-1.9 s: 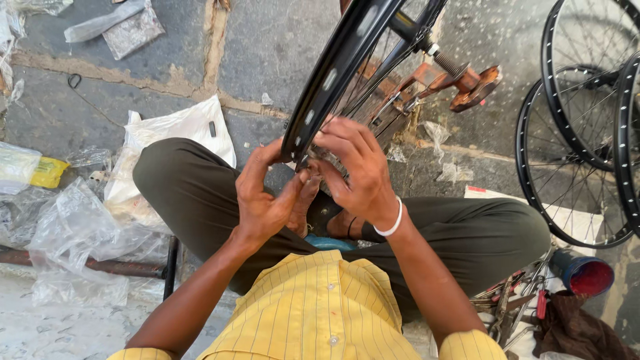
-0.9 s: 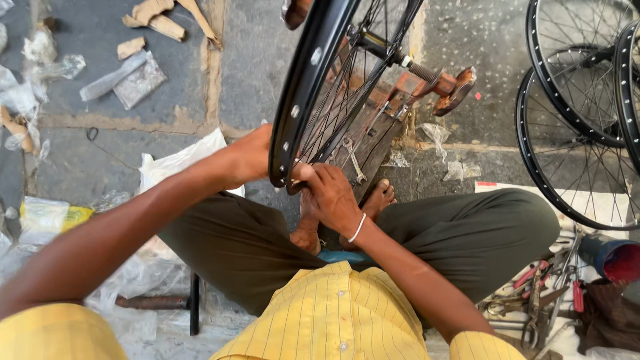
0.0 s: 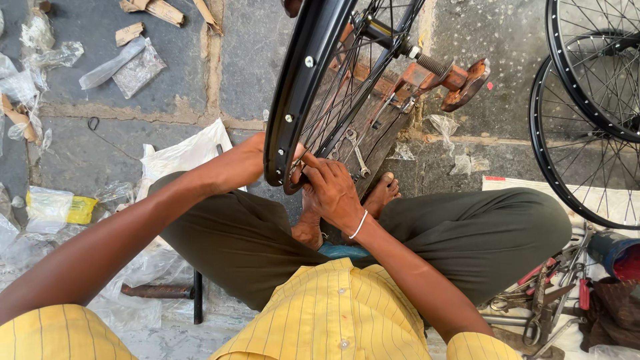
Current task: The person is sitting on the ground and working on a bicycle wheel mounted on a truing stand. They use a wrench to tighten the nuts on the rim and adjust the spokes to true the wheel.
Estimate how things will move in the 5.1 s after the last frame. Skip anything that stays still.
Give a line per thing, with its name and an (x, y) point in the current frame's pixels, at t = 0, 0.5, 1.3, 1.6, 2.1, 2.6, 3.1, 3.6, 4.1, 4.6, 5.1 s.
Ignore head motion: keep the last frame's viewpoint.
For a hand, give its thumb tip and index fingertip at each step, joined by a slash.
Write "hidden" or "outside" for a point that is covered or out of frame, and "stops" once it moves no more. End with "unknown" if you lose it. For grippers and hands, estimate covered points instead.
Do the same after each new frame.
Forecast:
black spoked bicycle wheel: (338, 75) (338, 73) (327, 84) (330, 85) (336, 85) (326, 84) (352, 33) (344, 58) (323, 80) (318, 86) (319, 87)
small round metal spoke wrench: (297, 170) (297, 170) (295, 175) (296, 173) (295, 174) (294, 168) (345, 114) (403, 52) hidden hidden hidden
left hand: (299, 148)/(296, 172) (268, 155)/(295, 158) (299, 167)/(295, 157) (295, 155)/(298, 163) (276, 164)/(304, 158) (303, 179)/(286, 166) (263, 64)/(259, 78) (253, 80)/(265, 70) (249, 147)/(258, 153) (289, 163)/(289, 158) (315, 171)/(297, 148)
right hand: (307, 186)/(306, 167) (299, 190)/(300, 172) (305, 189)/(305, 168) (308, 187)/(305, 162) (300, 196)/(305, 177) (302, 197)/(310, 173) (308, 79)/(305, 43) (393, 79)/(392, 73) (340, 126)/(362, 149) stops

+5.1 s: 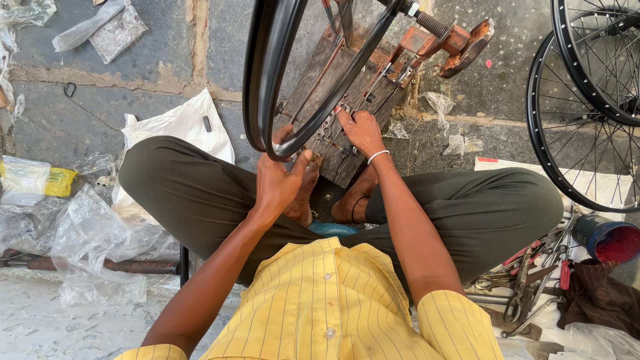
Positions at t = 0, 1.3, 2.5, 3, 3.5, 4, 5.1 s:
black spoked bicycle wheel: (315, 62) (319, 51) (337, 23) (331, 19) (329, 28) outside (330, 64)
left hand: (308, 153)/(291, 128) (288, 130)/(267, 110) (224, 118)/(258, 100) (257, 110)/(279, 103) (287, 127)/(275, 122) (260, 87)/(260, 51) (245, 133)/(251, 130)
right hand: (336, 109)/(357, 133) (336, 108)/(359, 131) (280, 124)/(279, 97) (298, 147)/(288, 109) (310, 146)/(304, 120) (288, 96)/(293, 58) (340, 113)/(363, 137)

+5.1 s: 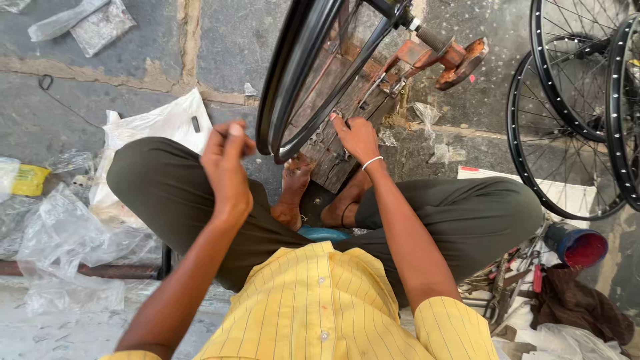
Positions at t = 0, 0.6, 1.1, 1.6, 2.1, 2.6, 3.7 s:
black spoked bicycle wheel: (328, 65) (326, 65) (329, 63) (344, 59) (332, 59) (334, 61) outside
left hand: (238, 130)/(244, 127) (301, 158)/(285, 134) (304, 154)/(290, 137) (275, 82)/(243, 34) (302, 132)/(285, 113) (294, 156)/(281, 140) (308, 106)/(272, 48)
right hand: (332, 114)/(353, 139) (332, 110)/(355, 135) (333, 112)/(354, 138) (334, 115)/(353, 139) (333, 112)/(354, 136) (338, 117)/(357, 134) (281, 81)/(308, 45)

